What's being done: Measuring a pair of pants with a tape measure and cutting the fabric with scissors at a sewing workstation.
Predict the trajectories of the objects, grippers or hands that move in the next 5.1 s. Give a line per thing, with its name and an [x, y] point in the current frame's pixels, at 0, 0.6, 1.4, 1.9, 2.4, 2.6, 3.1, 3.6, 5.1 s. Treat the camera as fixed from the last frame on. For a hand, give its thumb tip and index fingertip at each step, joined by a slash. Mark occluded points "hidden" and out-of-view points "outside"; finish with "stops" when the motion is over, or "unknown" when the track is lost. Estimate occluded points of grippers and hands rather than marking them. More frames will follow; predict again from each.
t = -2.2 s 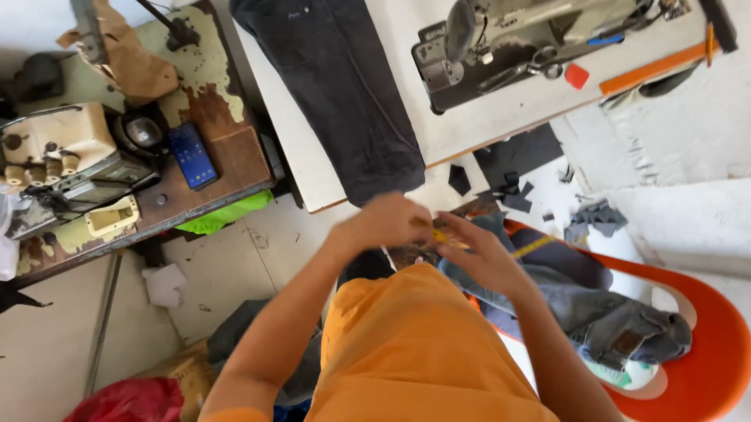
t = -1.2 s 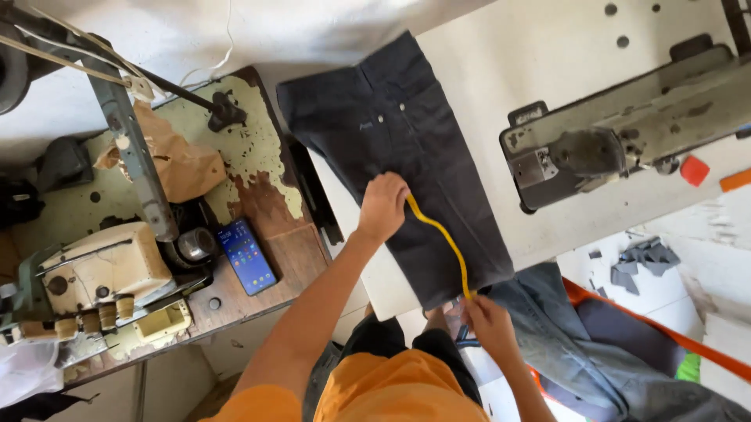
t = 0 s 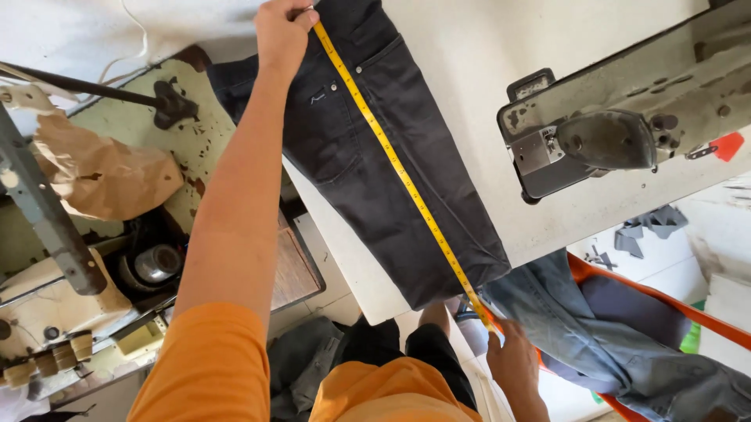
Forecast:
black pants: [375, 152] [375, 152] [375, 152] [375, 152] [369, 142] [362, 123] [382, 161] [376, 164] [374, 147]
yellow tape measure: [399, 170] [388, 149] [393, 147] [389, 145] [385, 135] [365, 106] [388, 163] [394, 152] [393, 143]
right hand: [494, 336]/[495, 320] [454, 272]/[446, 277] [462, 269]/[452, 283] [460, 268]/[452, 286] [457, 263]/[450, 284] [440, 230]/[432, 251] [377, 113]/[366, 130] [393, 150]/[386, 167] [448, 245]/[447, 256]

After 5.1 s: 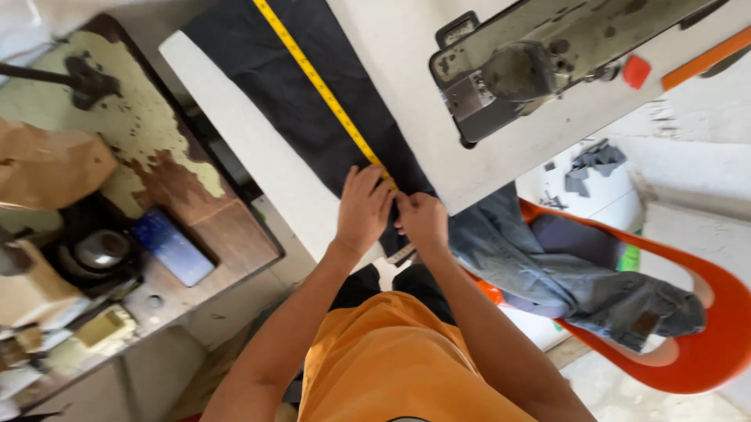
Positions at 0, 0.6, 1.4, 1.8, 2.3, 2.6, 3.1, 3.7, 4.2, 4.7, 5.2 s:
black pants: [311, 105] [368, 181] [368, 181] [368, 181] [368, 181] [368, 181] [368, 181] [368, 181] [368, 181] [368, 181] [358, 158]
yellow tape measure: [331, 101] [364, 149] [383, 173] [385, 179] [385, 179] [385, 179] [385, 179] [362, 143] [473, 137] [702, 27] [705, 60]
red tailor's chalk: [636, 71] [636, 71] [433, 209] [414, 219] [415, 215] [413, 220] [615, 101] [645, 66] stops
left hand: [394, 188]/[392, 178] [411, 214]/[394, 187] [420, 225]/[394, 184] [420, 226]/[393, 184] [421, 226]/[393, 183] [421, 226]/[393, 183] [419, 221]/[397, 181] [411, 223]/[390, 180] [424, 226]/[392, 175] [430, 222]/[391, 171] [409, 232]/[398, 224]
right hand: [398, 197]/[399, 208] [598, 114]/[617, 101] [434, 206]/[428, 201] [416, 213]/[410, 215] [415, 209]/[408, 212] [415, 214]/[410, 216] [615, 100]/[620, 89] [395, 211]/[405, 197] [619, 225]/[620, 212] [722, 15]/outside [456, 240]/[459, 210]

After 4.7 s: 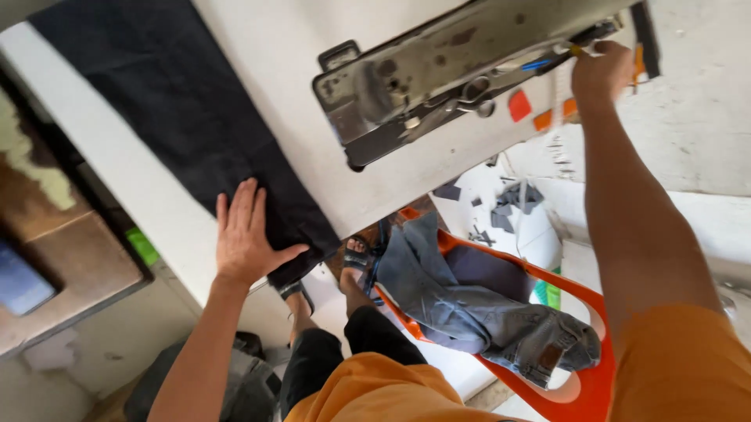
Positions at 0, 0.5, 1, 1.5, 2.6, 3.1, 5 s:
black pants: [188, 117] [212, 164] [202, 173] [232, 190] [227, 189] [238, 192] [75, 322]
yellow tape measure: [563, 76] [572, 96] stops
left hand: [307, 246]/[262, 188] [288, 257]/[275, 247] [251, 259]/[201, 243] [273, 284]/[277, 282] [287, 275]/[290, 274] [271, 273]/[273, 279] outside
right hand: [575, 66]/[580, 46] [332, 265]/[334, 233] [300, 255]/[298, 247] [337, 253]/[329, 250] [311, 245]/[333, 234] [333, 241]/[337, 248] [510, 230]/[500, 216]

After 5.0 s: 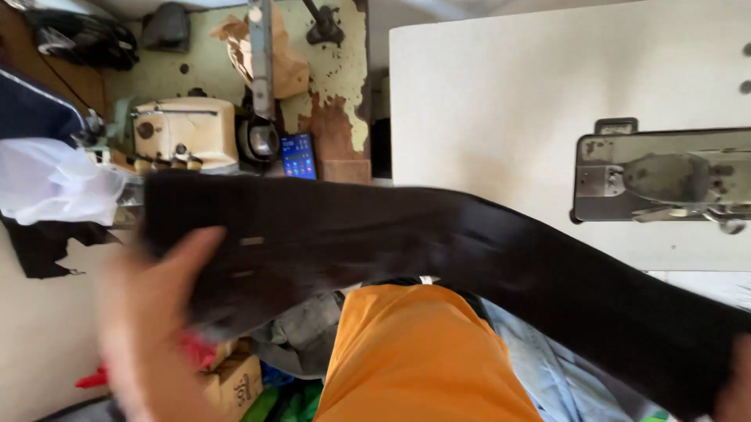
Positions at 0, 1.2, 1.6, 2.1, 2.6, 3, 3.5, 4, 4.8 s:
black pants: [411, 240] [443, 199] [440, 201] [387, 181] [365, 166] [375, 170] [371, 178] [372, 167] [361, 173]
large metal scissors: [710, 217] [710, 217] [710, 217] [710, 217] [710, 217] [710, 217] [710, 217] [710, 217] [695, 221]
smartphone with blue screen: [298, 157] [311, 122] [286, 70] [293, 83] stops
left hand: [225, 235]/[174, 233] [325, 144]/[287, 135] [323, 108]/[294, 100] [321, 143]/[305, 152] [525, 207]/[518, 165] [536, 173]/[533, 167] [541, 165]/[535, 163] [515, 190]/[525, 165] [488, 218]/[490, 172]
right hand: [715, 346]/[705, 327] [590, 207]/[592, 227] [587, 206]/[591, 222] [529, 192]/[540, 204] [520, 234]/[550, 221] [531, 238]/[537, 236] [536, 232]/[543, 230] [525, 226]/[530, 185] [702, 237]/[704, 227]

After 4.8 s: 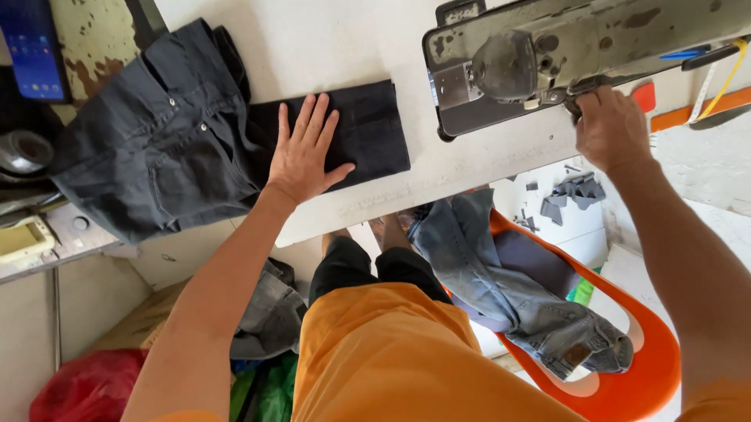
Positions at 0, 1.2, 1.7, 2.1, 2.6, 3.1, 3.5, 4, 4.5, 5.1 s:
black pants: [211, 141] [211, 141] [211, 141] [211, 141] [211, 141] [211, 141] [211, 141] [211, 141] [200, 140] [207, 158]
large metal scissors: [573, 103] [371, 206] [372, 206] [364, 181] [362, 170] [360, 164] [349, 142] [350, 143] [508, 229] [546, 115]
left hand: [353, 165]/[337, 109] [328, 138]/[329, 113] [338, 127]/[333, 91] [338, 128]/[334, 92] [338, 128]/[337, 92] [339, 129]/[338, 94] [339, 129]/[337, 92] [339, 127]/[336, 91] [245, 100]/[191, 78] [133, 186]/[126, 154]
right hand: [583, 119]/[583, 107] [353, 233]/[369, 238] [352, 234]/[366, 236] [339, 211]/[360, 210] [339, 201]/[358, 201] [337, 194]/[358, 199] [323, 177]/[356, 185] [327, 173]/[354, 183] [486, 240]/[480, 250] [452, 171]/[468, 149]

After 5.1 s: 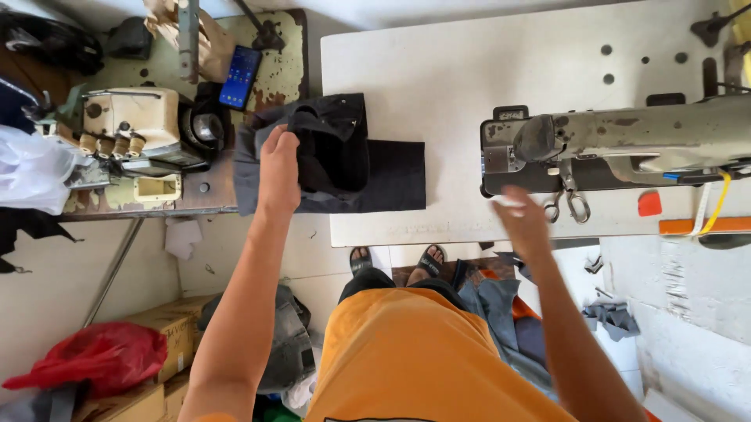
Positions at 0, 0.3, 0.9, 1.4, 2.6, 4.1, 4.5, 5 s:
black pants: [323, 158] [331, 182] [384, 139] [399, 182] stops
small dark thread snips: hidden hidden hidden hidden hidden [356, 289] [364, 300] [448, 324]
left hand: [295, 143]/[292, 131] [279, 198]/[274, 171] [259, 93]/[240, 68] [329, 231]/[335, 233] [383, 293]/[386, 288] [358, 298]/[354, 299] [364, 317]/[361, 315] [359, 315]/[360, 312]
right hand: [491, 205]/[505, 196] [433, 162]/[414, 180] [433, 182]/[490, 136] [445, 310]/[453, 308] [383, 317]/[396, 314] [356, 288]/[367, 291] [361, 298]/[364, 298] [434, 335]/[442, 327]

